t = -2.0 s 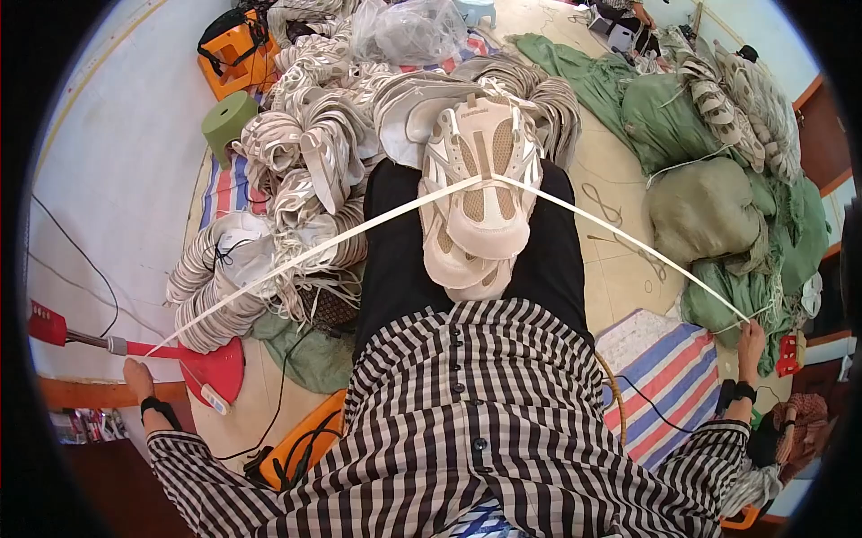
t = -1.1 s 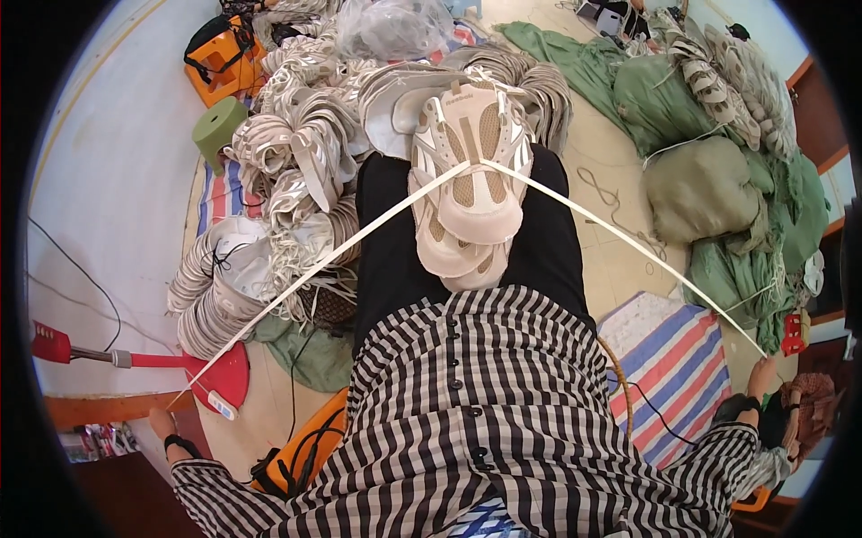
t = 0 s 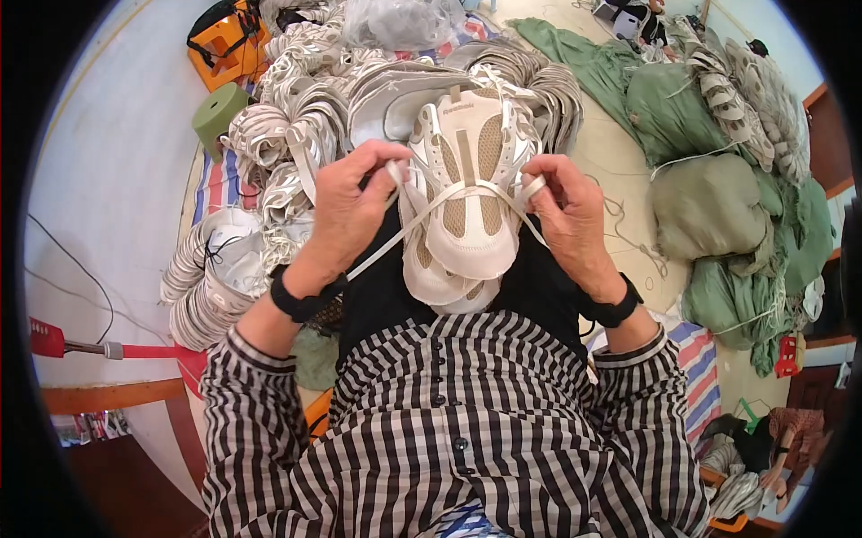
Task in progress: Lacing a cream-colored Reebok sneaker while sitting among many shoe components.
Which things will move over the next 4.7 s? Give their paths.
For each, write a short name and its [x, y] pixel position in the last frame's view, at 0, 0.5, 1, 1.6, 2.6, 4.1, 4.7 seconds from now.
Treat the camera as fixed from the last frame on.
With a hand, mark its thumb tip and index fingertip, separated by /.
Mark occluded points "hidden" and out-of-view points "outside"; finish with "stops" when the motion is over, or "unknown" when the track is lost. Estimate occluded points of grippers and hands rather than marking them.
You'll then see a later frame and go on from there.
cream Reebok sneaker upper: [470, 183] [471, 190] [473, 190] [477, 190] [476, 188] [488, 217] [499, 211]
flat cream shoelace: [471, 190] [470, 194] [470, 194] [472, 194] [472, 195] [485, 233] [497, 226]
left hand: [401, 168]/[409, 159] [425, 191]/[430, 184] [431, 201]/[436, 193] [433, 194]/[435, 186] [426, 201]/[446, 188] [449, 230]/[450, 214] [463, 231]/[470, 213]
right hand: [526, 183]/[524, 169] [512, 191]/[508, 173] [510, 200]/[495, 180] [516, 189]/[503, 174] [515, 199]/[506, 180] [521, 239]/[514, 214] [533, 236]/[521, 213]

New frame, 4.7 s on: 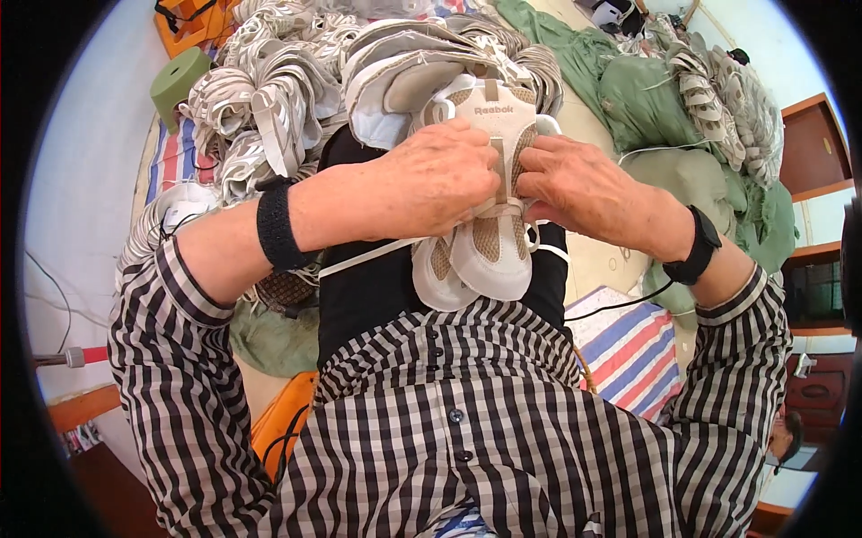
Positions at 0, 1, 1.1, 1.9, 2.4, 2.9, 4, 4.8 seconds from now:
cream Reebok sneaker upper: [496, 191] [507, 186] [506, 181] [508, 180] [503, 184] [505, 190] [478, 178] [459, 174]
flat cream shoelace: [501, 208] [514, 202] [515, 197] [519, 200] [519, 206] [523, 211] [481, 194] [437, 193]
left hand: [465, 212]/[475, 194] [475, 202]/[485, 194] [477, 200]/[481, 193] [482, 199]/[488, 187] [476, 202]/[478, 193] [483, 207]/[482, 199] [454, 192]/[454, 183] [423, 174]/[407, 175]
right hand: [535, 220]/[527, 196] [542, 190]/[541, 189] [540, 186]/[537, 184] [532, 173]/[536, 176] [532, 180]/[536, 178] [530, 186]/[532, 182] [494, 165]/[499, 161] [463, 180]/[470, 173]

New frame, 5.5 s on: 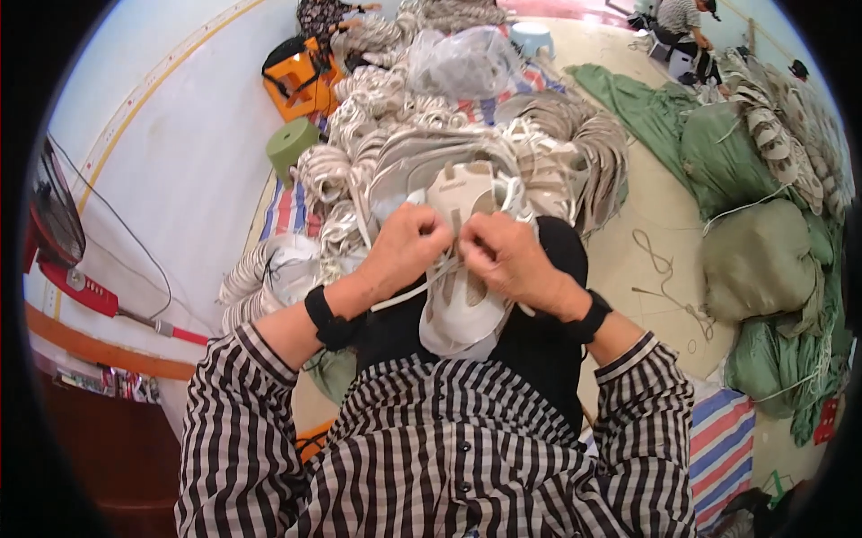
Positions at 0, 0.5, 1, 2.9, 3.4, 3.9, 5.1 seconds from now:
flat cream shoelace: [451, 264] [468, 259] [464, 262] hidden [419, 267] [448, 243] [501, 247]
left hand: [445, 228]/[438, 235] [459, 215]/[463, 218] [459, 217]/[476, 215] unknown
right hand: [467, 248]/[473, 243] [480, 234]/[482, 230] [459, 210]/[466, 207] [463, 171]/[438, 165] [379, 217]/[371, 203] [441, 185]/[438, 214] [467, 159]/[455, 171]

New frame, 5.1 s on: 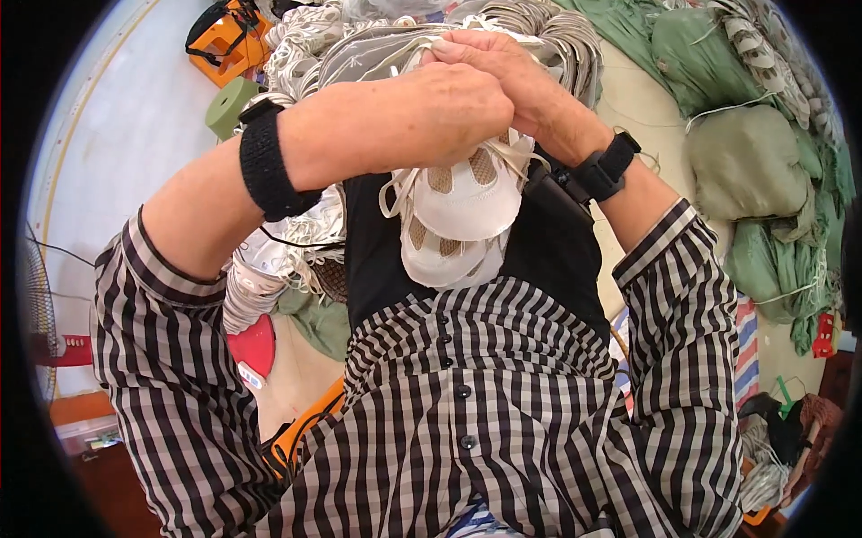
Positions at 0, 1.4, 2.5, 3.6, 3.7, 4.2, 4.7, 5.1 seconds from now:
cream Reebok sneaker upper: [467, 155] [480, 155] [492, 128] [462, 83] [468, 90] [510, 114] [517, 126] [498, 115]
flat cream shoelace: [492, 144] [415, 171] [471, 133] [445, 66] [453, 70] [496, 93] [459, 86] [459, 86]
left hand: [449, 136]/[464, 128] [505, 247]/[518, 216] [504, 245]/[522, 224] [224, 68]/[245, 67] [223, 104]/[241, 104] [236, 227]/[246, 227] [392, 206]/[391, 151] [422, 115]/[424, 71]
right hand: [433, 45]/[419, 64] [343, 142]/[371, 159] unknown

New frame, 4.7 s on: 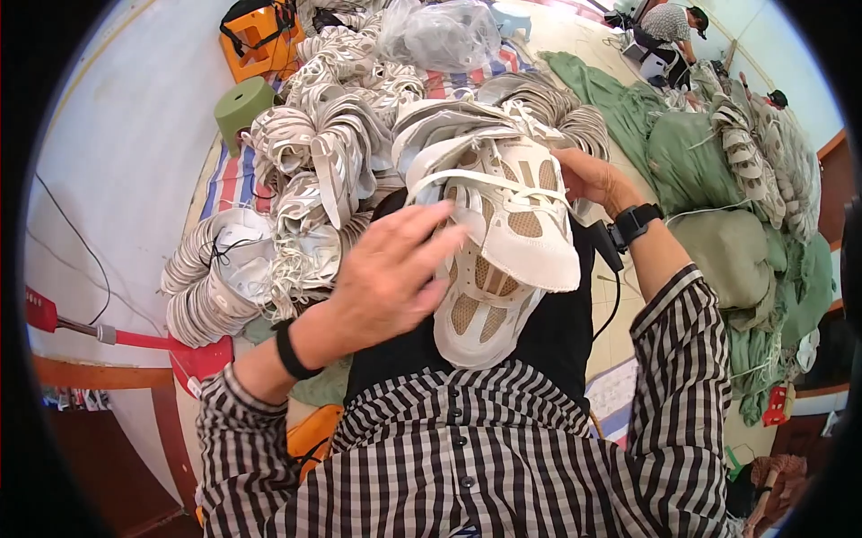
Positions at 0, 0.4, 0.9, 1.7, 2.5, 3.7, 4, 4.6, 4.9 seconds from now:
cream Reebok sneaker upper: [525, 213] [523, 206] [499, 255] [496, 244] [508, 249] [511, 257] stops
flat cream shoelace: [519, 192] [519, 192] [519, 192] [519, 192] [519, 192] [520, 261] [525, 265] [518, 262] [516, 263]
left hand: [430, 278]/[455, 232] [496, 209]/[515, 171] [433, 304]/[456, 283] [448, 323]/[475, 281] [472, 318]/[518, 289] [404, 224]/[409, 221] [415, 222]/[422, 222] [426, 233]/[431, 233] [431, 238]/[436, 237]
right hand: [542, 150]/[530, 165] [522, 145]/[502, 152] [553, 180]/[552, 176] [538, 161]/[514, 147] [521, 183]/[510, 162] [598, 227]/[598, 215] [545, 280]/[546, 271] [538, 281]/[539, 269] [537, 278]/[541, 271]

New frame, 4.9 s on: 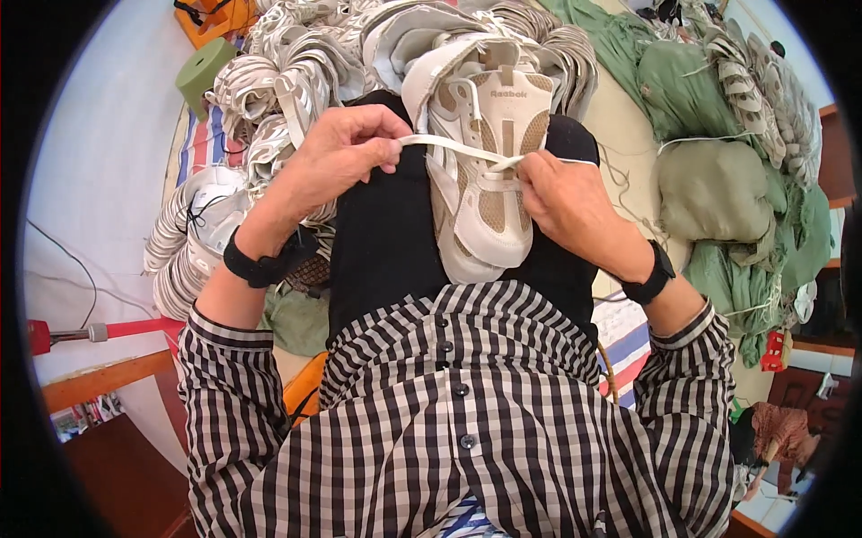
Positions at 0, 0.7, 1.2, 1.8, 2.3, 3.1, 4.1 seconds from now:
flat cream shoelace: [501, 161] [506, 160] [499, 166] [505, 162] [495, 175] [511, 162] [533, 165]
left hand: [401, 146]/[408, 145] [379, 143]/[383, 142] [393, 190]/[412, 161] [392, 178]/[418, 155] [394, 209]/[414, 243] [323, 140]/[318, 139] [267, 136]/[281, 134]
right hand: [529, 186]/[532, 178] [542, 200]/[536, 179] [536, 207]/[535, 199] [538, 187]/[544, 184] [530, 197]/[540, 196] [540, 188]/[539, 161] [629, 149]/[620, 128]

